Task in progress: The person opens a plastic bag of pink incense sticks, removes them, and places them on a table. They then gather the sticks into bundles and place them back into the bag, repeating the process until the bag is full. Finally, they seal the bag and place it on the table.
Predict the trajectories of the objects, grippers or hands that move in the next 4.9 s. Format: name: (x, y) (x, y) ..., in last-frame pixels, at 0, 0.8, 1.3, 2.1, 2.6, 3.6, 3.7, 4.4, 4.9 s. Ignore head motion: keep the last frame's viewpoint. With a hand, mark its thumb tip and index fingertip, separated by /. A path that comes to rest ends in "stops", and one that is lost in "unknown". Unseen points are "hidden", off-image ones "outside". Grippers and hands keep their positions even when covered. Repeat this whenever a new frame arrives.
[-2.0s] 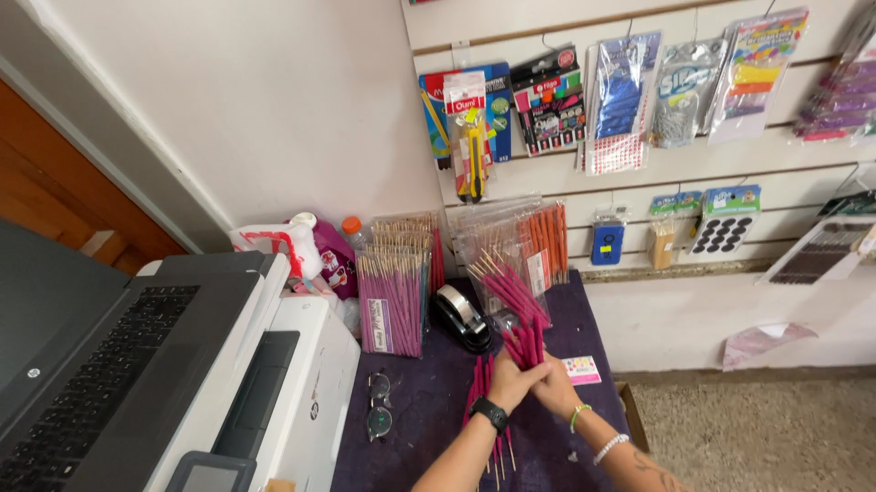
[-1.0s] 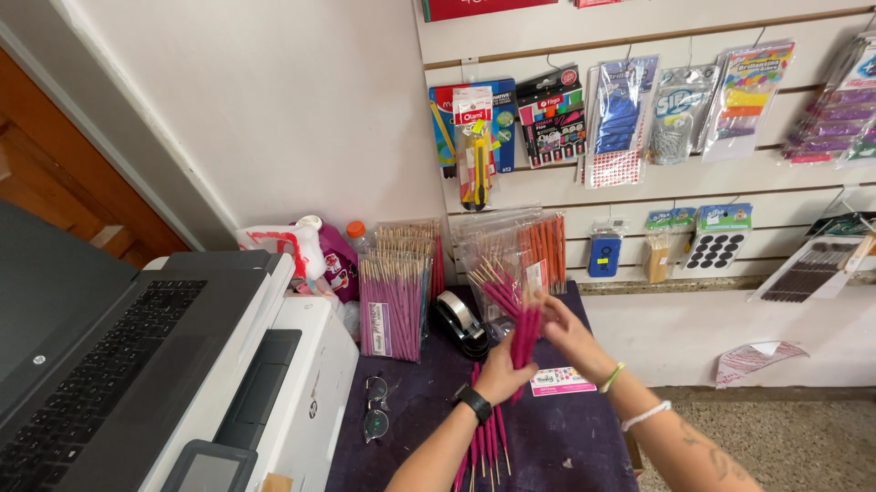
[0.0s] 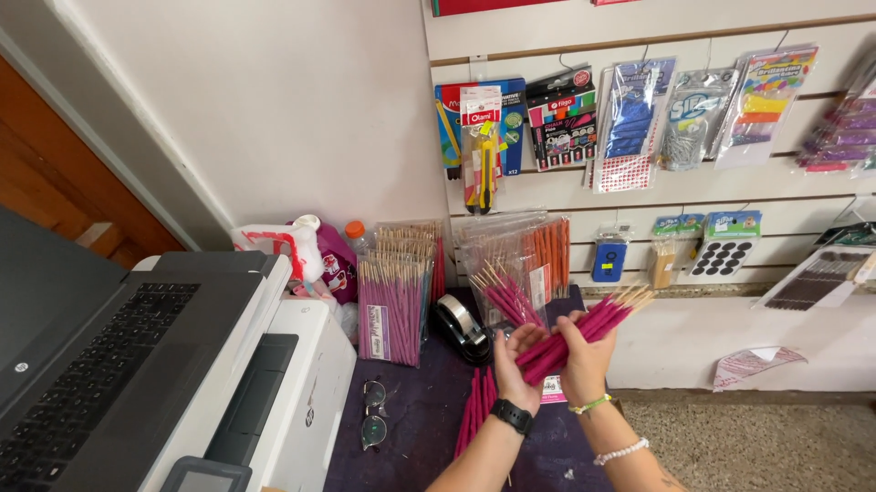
bundle of pink incense sticks: (580, 332) (648, 311) (609, 251) (597, 242) (561, 261) hidden hidden hidden hidden
clear plastic bag of pink incense sticks: (509, 297) (520, 313) (539, 317) (546, 333) (544, 338) (526, 332) (521, 335) (576, 296) (555, 273)
left hand: (501, 331)/(533, 326) (502, 262)/(508, 266) (545, 293)/(538, 291) (543, 289)/(543, 300) (543, 288)/(538, 291) (533, 271)/(527, 274) (531, 277)/(524, 281) (505, 269)/(490, 245) (499, 308)/(493, 312)
right hand: (559, 318)/(587, 311) (626, 294)/(653, 278) (598, 225)/(620, 229) (577, 228)/(605, 216) (535, 261)/(558, 240) (578, 306)/(578, 303) (573, 313)/(569, 301) (548, 340)/(546, 331) (553, 310)/(553, 306)

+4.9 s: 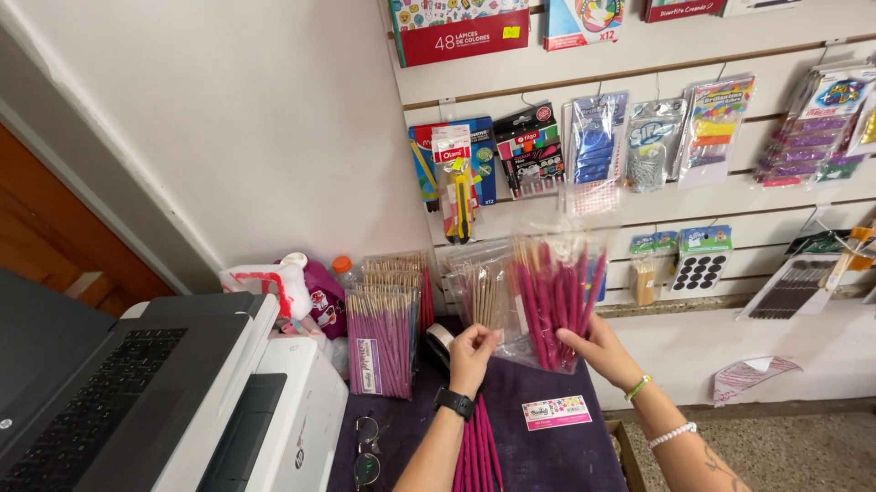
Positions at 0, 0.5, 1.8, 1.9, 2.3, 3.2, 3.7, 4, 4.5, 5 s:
clear plastic bag of pink incense sticks: (557, 294) (560, 289) (525, 338) (519, 335) (503, 310) stops
bundle of pink incense sticks: (479, 448) (479, 448) (479, 448) (479, 448) (479, 448) (479, 448) (473, 430) (515, 395) (541, 373) (540, 370)
left hand: (503, 331)/(498, 336) (536, 348)/(500, 294) (494, 319)/(492, 308) (486, 312)/(479, 297) (467, 370)/(465, 354) (466, 444)/(454, 431) (482, 379)/(473, 375) (514, 377)/(510, 375) (464, 458)/(452, 450) (443, 419)/(439, 415)
right hand: (558, 331)/(557, 326) (542, 337)/(544, 325) (548, 321)/(546, 310) (551, 318)/(548, 300) (555, 367)/(550, 348) (502, 467)/(494, 440) (500, 377)/(486, 375) (509, 344)/(488, 344) (539, 326)/(519, 326) (533, 325)/(512, 326)

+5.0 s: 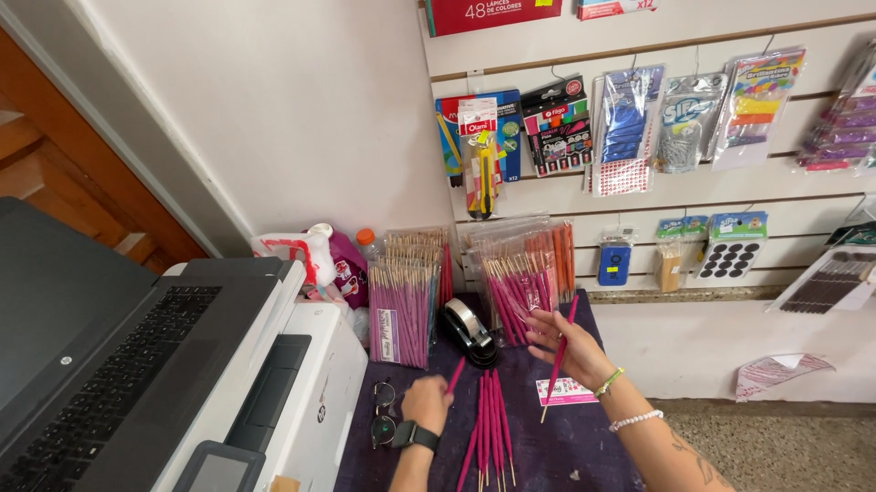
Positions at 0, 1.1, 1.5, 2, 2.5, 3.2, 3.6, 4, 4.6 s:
bundle of pink incense sticks: (558, 355) (554, 348) (556, 347) (559, 346) (550, 353) (553, 362) (545, 359) (548, 361) (541, 365)
left hand: (457, 402)/(454, 397) (486, 424)/(480, 423) (484, 431)/(479, 419) (473, 434)/(474, 410) (458, 391)/(461, 381) (484, 373)/(484, 372) (485, 428)/(476, 423) (479, 381)/(480, 375) (514, 347)/(509, 348)
right hand: (553, 313)/(531, 314) (544, 302)/(536, 316) (545, 304)/(538, 315) (550, 303)/(536, 310) (538, 312)/(518, 309) (536, 321)/(531, 328) stops

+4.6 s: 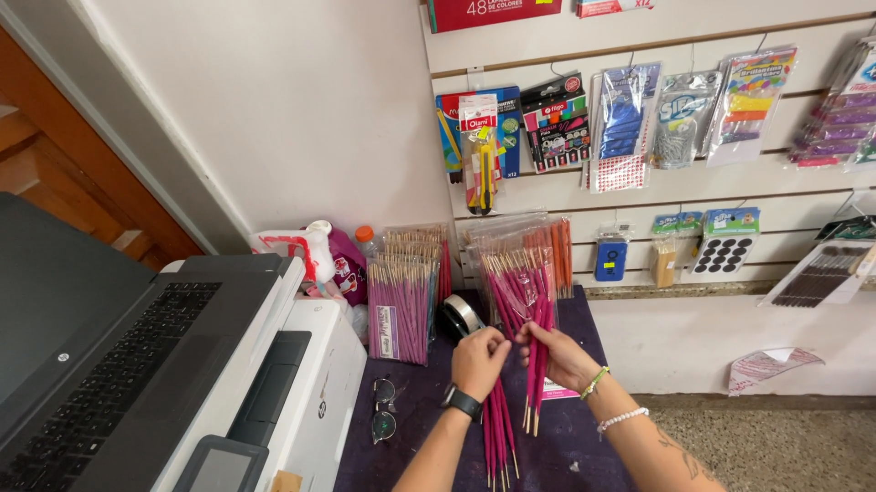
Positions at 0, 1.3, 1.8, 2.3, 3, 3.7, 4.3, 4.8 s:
left hand: (509, 345)/(504, 346) (530, 357)/(521, 360) (500, 400)/(487, 410) (490, 396)/(489, 403) (526, 350)/(523, 351) (495, 432)/(486, 415) (502, 356)/(497, 341) (508, 368)/(509, 361)

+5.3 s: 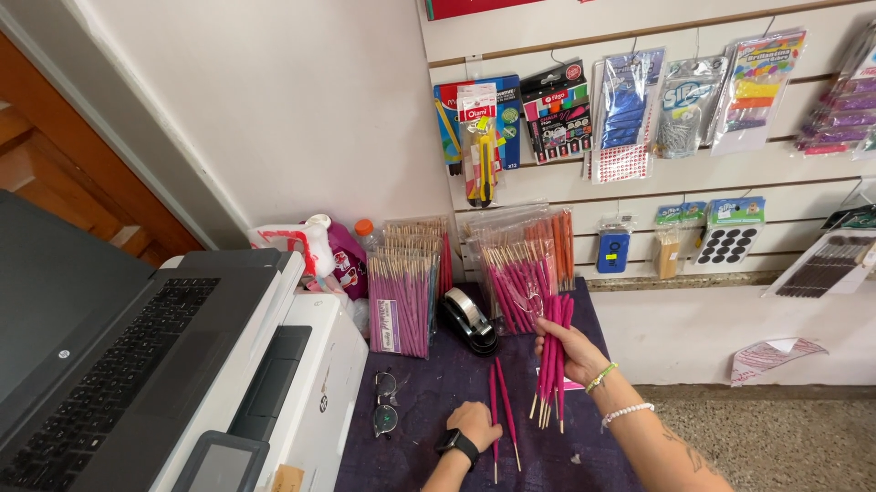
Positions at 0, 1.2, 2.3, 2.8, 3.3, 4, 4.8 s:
bundle of pink incense sticks: (552, 359) (558, 361) (541, 383) (533, 393) (524, 379) (520, 398) (526, 399)
left hand: (499, 426)/(488, 435) (516, 420)/(501, 430) (540, 384)/(565, 377) (552, 389)/(546, 395) (541, 371)/(524, 373) (526, 425)/(523, 381) (497, 253)/(504, 252)
right hand: (537, 317)/(539, 323) (542, 321)/(545, 326) (527, 336)/(524, 342) (527, 372)/(511, 383) (540, 361)/(542, 345) (511, 373)/(522, 375) (501, 407)/(516, 390)

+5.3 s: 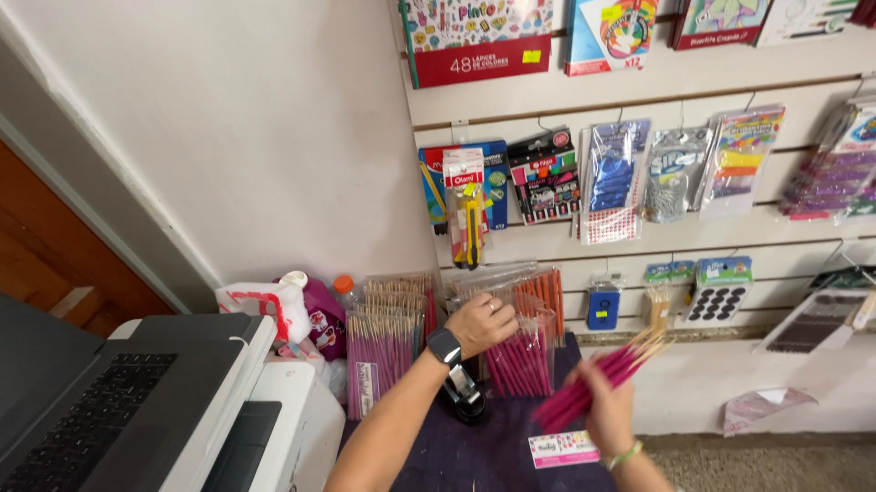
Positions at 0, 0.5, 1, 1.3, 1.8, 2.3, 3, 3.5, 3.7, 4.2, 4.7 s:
clear plastic bag of pink incense sticks: (519, 353) (522, 356) (519, 354) (516, 354) (518, 357) (522, 344) (537, 364) (505, 345) (508, 346) (499, 360) (518, 361)
bundle of pink incense sticks: (595, 383) (579, 279) (524, 289) (531, 296) hidden hidden hidden hidden hidden hidden hidden
left hand: (516, 313)/(506, 322) (520, 332)/(522, 332) (514, 325)/(518, 327) (514, 323)/(518, 325) (510, 311)/(506, 313) (506, 307)/(499, 313) (546, 316)/(543, 319) (501, 405)/(493, 380) (500, 399)/(494, 375) (498, 399)/(486, 372) (492, 397)/(495, 377)
right hand: (578, 364)/(588, 362) (573, 251)/(584, 255) (500, 302)/(518, 283) (518, 322)/(530, 298) (537, 324)/(540, 312) (557, 311)/(557, 311) (514, 414)/(528, 382) (511, 392)/(517, 382) (506, 392)/(504, 378) (507, 384)/(505, 386) (519, 369)/(516, 356)

